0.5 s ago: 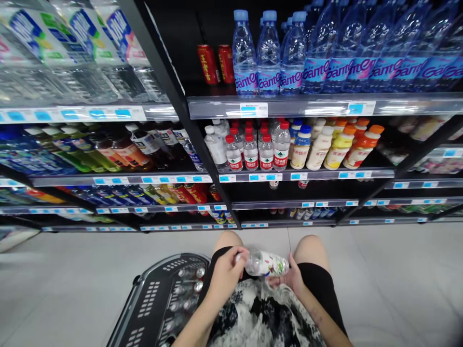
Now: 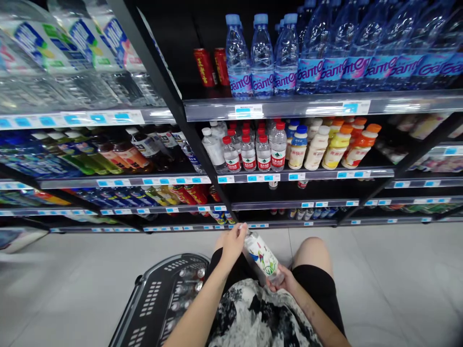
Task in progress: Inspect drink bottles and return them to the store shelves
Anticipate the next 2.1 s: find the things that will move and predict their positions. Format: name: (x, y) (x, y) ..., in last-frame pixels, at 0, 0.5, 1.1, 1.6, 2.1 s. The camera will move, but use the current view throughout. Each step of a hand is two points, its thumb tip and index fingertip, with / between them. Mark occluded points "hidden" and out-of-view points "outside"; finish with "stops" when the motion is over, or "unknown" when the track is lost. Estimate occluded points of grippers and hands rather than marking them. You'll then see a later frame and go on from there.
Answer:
clear water bottle with blue and green illustrated label: (263, 256) (269, 244) (278, 241) (280, 237) (276, 245)
left hand: (245, 223)/(248, 229) (279, 265)/(270, 250) (289, 266)/(281, 246) (286, 257)/(277, 237) (284, 268)/(276, 244)
right hand: (279, 265)/(266, 272) (280, 257)/(272, 270) (287, 254)/(281, 275) (281, 262)/(282, 258) (289, 258)/(271, 271)

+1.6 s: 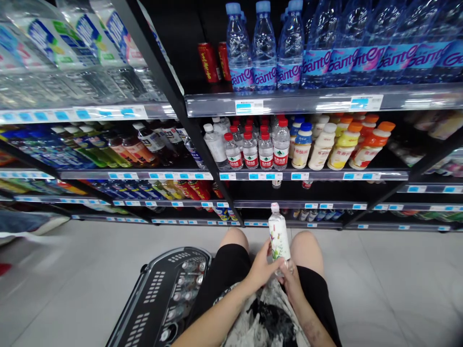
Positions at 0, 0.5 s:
clear water bottle with blue and green illustrated label: (279, 238) (274, 246)
left hand: (283, 259)/(276, 237) (280, 271)/(274, 245)
right hand: (279, 263)/(280, 260) (287, 260)/(268, 272)

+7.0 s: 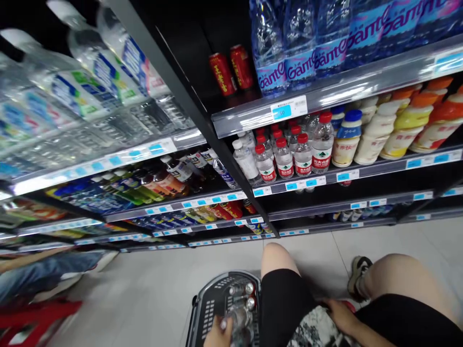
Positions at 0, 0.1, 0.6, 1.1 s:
clear water bottle with white label: (233, 321) (233, 306) (324, 274) (322, 275)
left hand: (229, 318)/(226, 322) (228, 309)/(225, 310) (295, 263)/(299, 268) (295, 254)/(297, 264)
right hand: (326, 313)/(320, 310) (326, 308)/(320, 306) (354, 264)/(340, 270) (341, 270)/(351, 295)

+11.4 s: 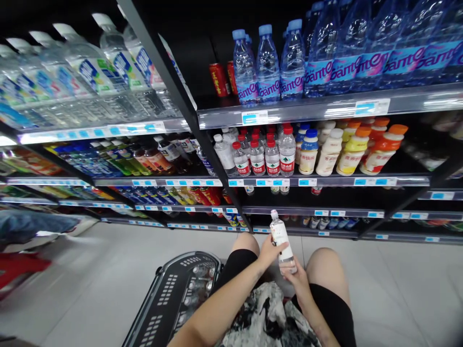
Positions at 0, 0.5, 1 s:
clear water bottle with orange-patterned white label: (282, 243) (252, 207) (246, 195)
left hand: (288, 245)/(280, 237) (259, 210)/(249, 201) (252, 197)/(243, 192)
right hand: (281, 268)/(285, 254) (272, 263)/(275, 258) (268, 263)/(269, 259)

